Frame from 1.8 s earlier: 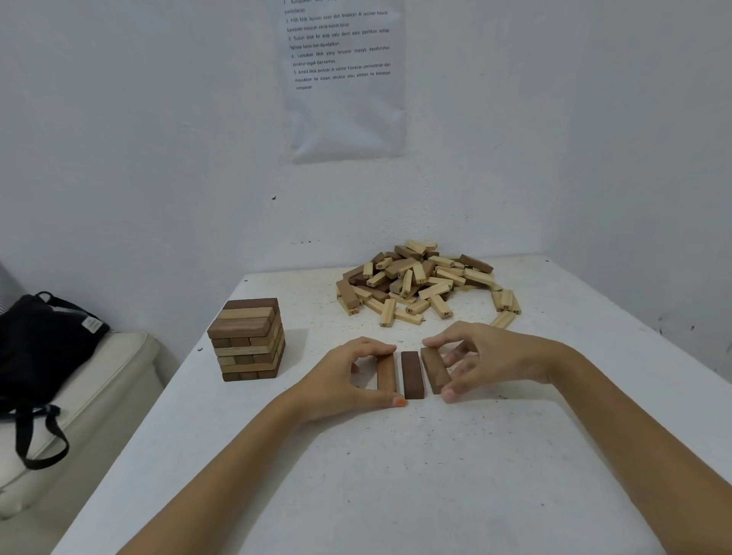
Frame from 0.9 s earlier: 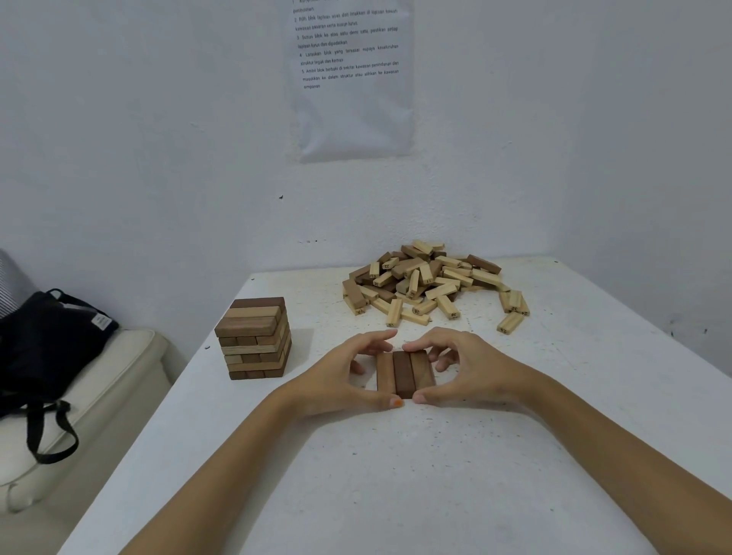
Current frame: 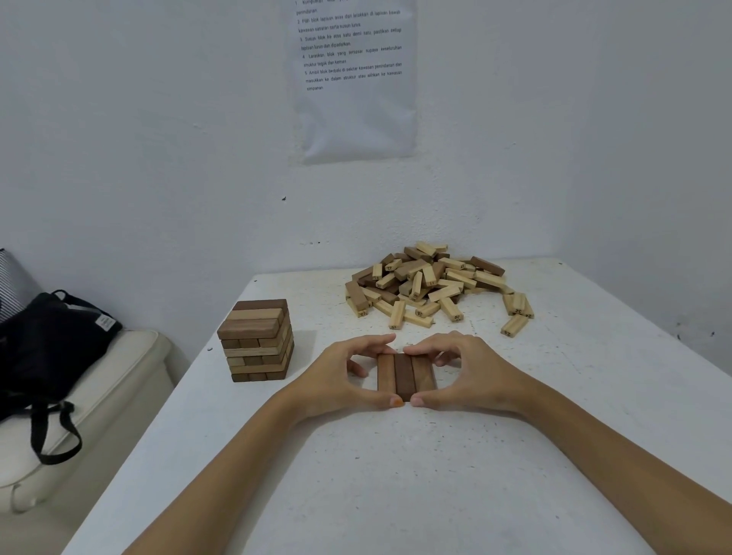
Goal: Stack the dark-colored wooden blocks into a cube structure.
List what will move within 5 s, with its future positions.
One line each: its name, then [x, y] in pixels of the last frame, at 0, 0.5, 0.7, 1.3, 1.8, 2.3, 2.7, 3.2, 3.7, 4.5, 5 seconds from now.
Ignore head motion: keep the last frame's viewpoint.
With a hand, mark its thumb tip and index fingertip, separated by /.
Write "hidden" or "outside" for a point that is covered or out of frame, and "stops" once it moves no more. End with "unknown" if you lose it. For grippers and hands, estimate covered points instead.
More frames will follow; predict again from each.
medium-brown wooden block: [387, 374] [387, 374] [386, 374] [368, 337] [255, 296] [224, 306] [230, 309] stops
dark reddish-brown wooden block: [405, 375] [405, 375] [404, 375] [390, 337] [277, 297] [243, 306] [249, 308] stops
brown wooden block: [423, 373] [424, 373] [424, 373] [412, 336] [299, 295] [263, 303] [268, 306] stops
left hand: [398, 400]/[396, 334] [398, 402]/[396, 336] [398, 403]/[397, 338] [382, 367]/[383, 293] [270, 326]/[277, 253] [232, 331]/[246, 273] [239, 328]/[253, 276] [238, 334]/[253, 280] [244, 338]/[254, 278] [184, 280]/[225, 287] [194, 283]/[238, 284]
right hand: [412, 401]/[400, 348] [410, 402]/[399, 347] [411, 404]/[399, 349] [394, 372]/[384, 310] [278, 324]/[275, 275] [242, 327]/[248, 286] [246, 328]/[253, 288] [246, 334]/[256, 284] [245, 334]/[260, 273] [297, 285]/[311, 276] [266, 280]/[284, 285]

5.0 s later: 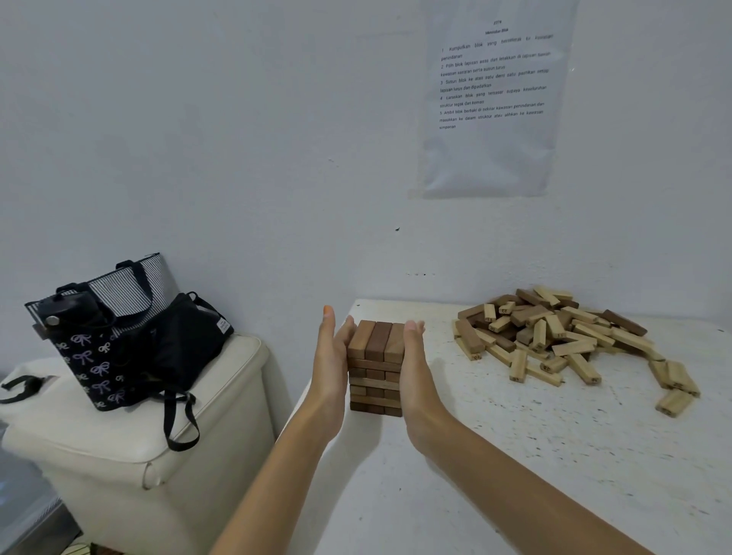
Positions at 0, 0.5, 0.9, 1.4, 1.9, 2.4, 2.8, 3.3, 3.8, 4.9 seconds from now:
warm brown wooden block: [470, 336] [470, 336] [470, 336] [470, 336] [470, 336] [470, 336] [472, 333] [488, 299] [510, 286] [535, 305]
grayish-brown wooden block: hidden hidden hidden hidden hidden hidden hidden hidden [559, 283] [622, 296]
left hand: [334, 308]/[365, 312] [341, 308]/[379, 322] [337, 306]/[347, 290] [490, 284]/[486, 242] [503, 305]/[496, 293] [493, 323]/[477, 304] [482, 333]/[462, 312] [490, 280]/[478, 278] [506, 277]/[500, 266] [532, 289]/[526, 275]
right hand: [407, 315]/[403, 318] [409, 316]/[393, 322] [399, 316]/[426, 294] [528, 285]/[524, 251] [551, 312]/[549, 308] [522, 329]/[513, 316] [530, 331]/[505, 317] [544, 281]/[539, 265] [538, 298]/[538, 282] [586, 289]/[582, 284]

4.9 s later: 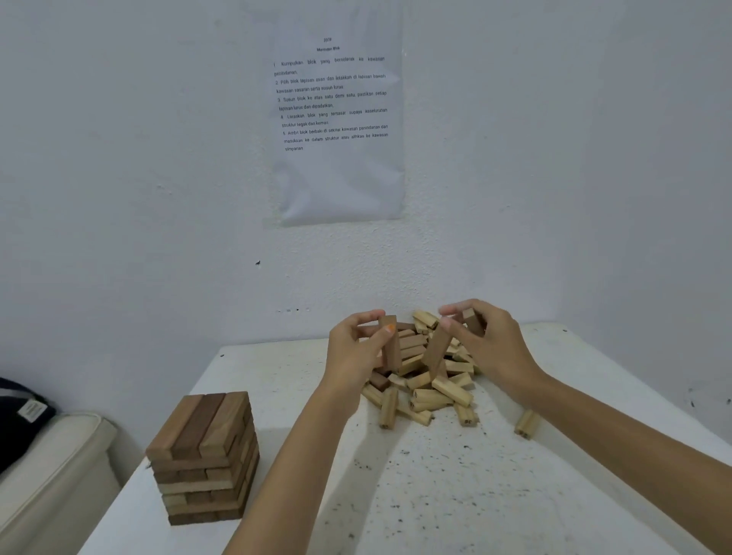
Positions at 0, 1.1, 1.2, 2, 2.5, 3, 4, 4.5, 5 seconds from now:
warm brown wooden block: [390, 344] [430, 525] [429, 521] [428, 519] [431, 518] [444, 524] [465, 519] [474, 538] [469, 529]
tan-brown wooden block: [437, 346] [454, 506] [454, 506] [453, 510] [453, 510] [458, 506] [461, 494] [462, 507] [466, 504]
grayish-brown wooden block: [472, 322] [475, 451] [473, 454] [517, 507] [492, 512] [472, 493] [459, 477] [463, 488] [460, 485]
left hand: [390, 325]/[385, 308] [428, 489]/[428, 472] [424, 485]/[423, 469] [407, 484]/[408, 468] [410, 494]/[414, 472] [443, 526]/[419, 475] [451, 521]/[427, 459] [465, 535]/[450, 471] [452, 549]/[453, 500]
right hand: [440, 318]/[437, 313] [442, 465]/[437, 467] [438, 462]/[434, 467] [475, 452]/[474, 455] [485, 487]/[481, 449] [442, 553]/[433, 434] [480, 544]/[463, 433] [478, 504]/[466, 469] [487, 538]/[463, 497]

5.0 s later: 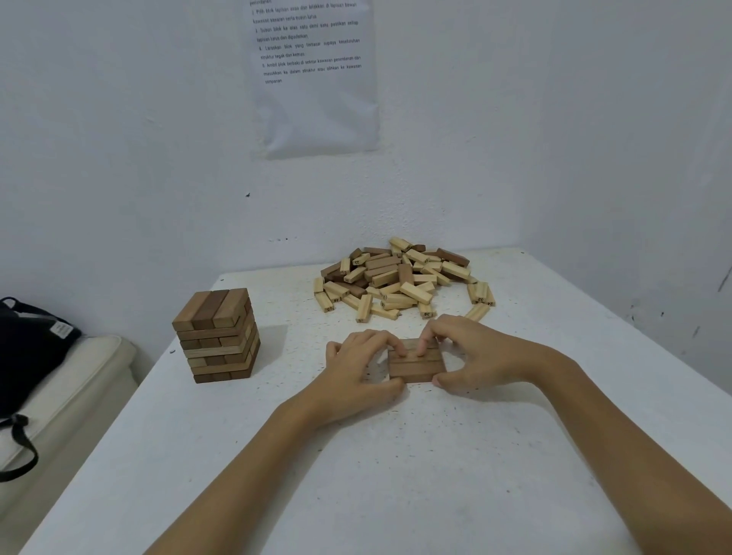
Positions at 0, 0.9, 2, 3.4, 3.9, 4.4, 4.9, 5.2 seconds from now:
warm brown wooden block: [416, 371] [414, 331] [201, 299] [203, 308] stops
tan-brown wooden block: [415, 357] [410, 319] [205, 287] [210, 295] stops
grayish-brown wooden block: [412, 344] [405, 310] [210, 277] [217, 286] stops
left hand: [403, 381]/[407, 356] [398, 344]/[394, 317] [183, 310]/[198, 284] [143, 274]/[183, 274] [148, 279]/[205, 281] [156, 279]/[205, 280] [133, 273]/[161, 260] [180, 224]/[195, 195]
right hand: [430, 378]/[414, 354] [433, 341]/[413, 317] [217, 309]/[216, 284] [244, 272]/[262, 260] [217, 272]/[246, 264] [229, 276]/[254, 267] [245, 261]/[268, 250] [281, 236]/[275, 211]

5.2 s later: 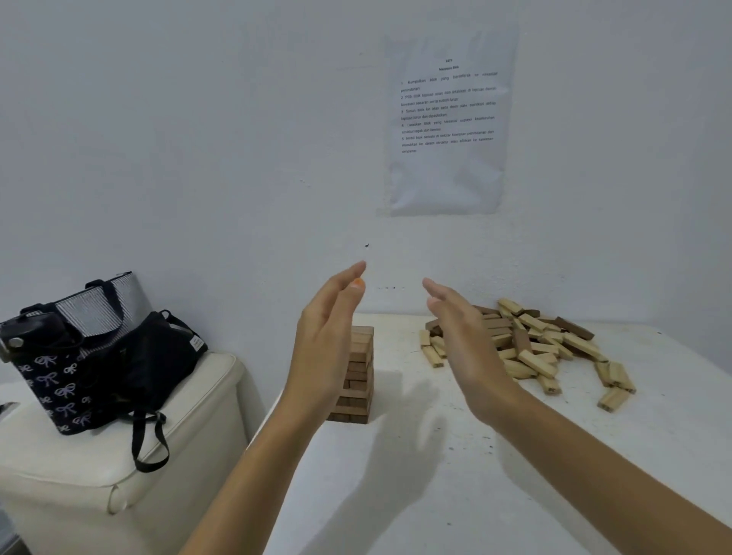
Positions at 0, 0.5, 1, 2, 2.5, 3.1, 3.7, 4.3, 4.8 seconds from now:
dull brown wooden block: hidden hidden hidden [498, 323] [453, 305] [445, 304] [459, 299] [502, 329] [488, 388]
light pinkish-brown wooden block: hidden hidden hidden hidden hidden hidden [491, 290] [531, 328] [530, 400]
dark brown wooden block: hidden hidden hidden hidden [514, 298] [510, 289] [506, 281] [547, 309] [554, 379]
left hand: [359, 280]/[369, 255] [478, 320]/[497, 309] [480, 328]/[495, 318] [504, 317]/[496, 311] [452, 286]/[453, 278] [446, 295]/[446, 280] [465, 291]/[464, 274] [513, 321]/[514, 304] [494, 379]/[503, 361]
right hand: [430, 296]/[421, 271] [557, 336]/[536, 318] [521, 333]/[518, 325] [534, 320]/[528, 313] [498, 306]/[490, 298] [478, 307]/[468, 303] [489, 282]/[484, 274] [512, 305]/[507, 305] [521, 374]/[517, 378]

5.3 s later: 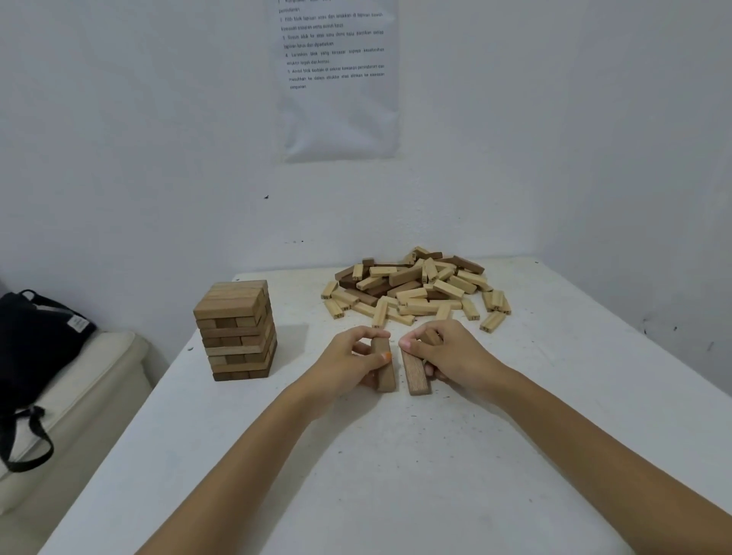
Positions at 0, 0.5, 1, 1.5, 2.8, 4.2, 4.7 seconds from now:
dull brown wooden block: [383, 365] [383, 372] [387, 372] [389, 369] [381, 366] [363, 320] [237, 269]
light pinkish-brown wooden block: [414, 368] [416, 372] [416, 372] [407, 369] [399, 366] [385, 323] [262, 270]
dark brown wooden block: [431, 340] [436, 356] [440, 371] [425, 365] [417, 364] [406, 321] [285, 267]
left hand: [389, 351]/[393, 334] [387, 356]/[382, 335] [398, 397]/[393, 343] [403, 391]/[398, 338] [394, 388]/[395, 337] [377, 354]/[374, 282] [254, 297]/[263, 231]
right hand: [400, 339]/[400, 345] [417, 319]/[405, 339] [430, 353]/[427, 351] [415, 395]/[403, 345] [405, 391]/[392, 339] [392, 353]/[376, 300] [263, 297]/[259, 254]

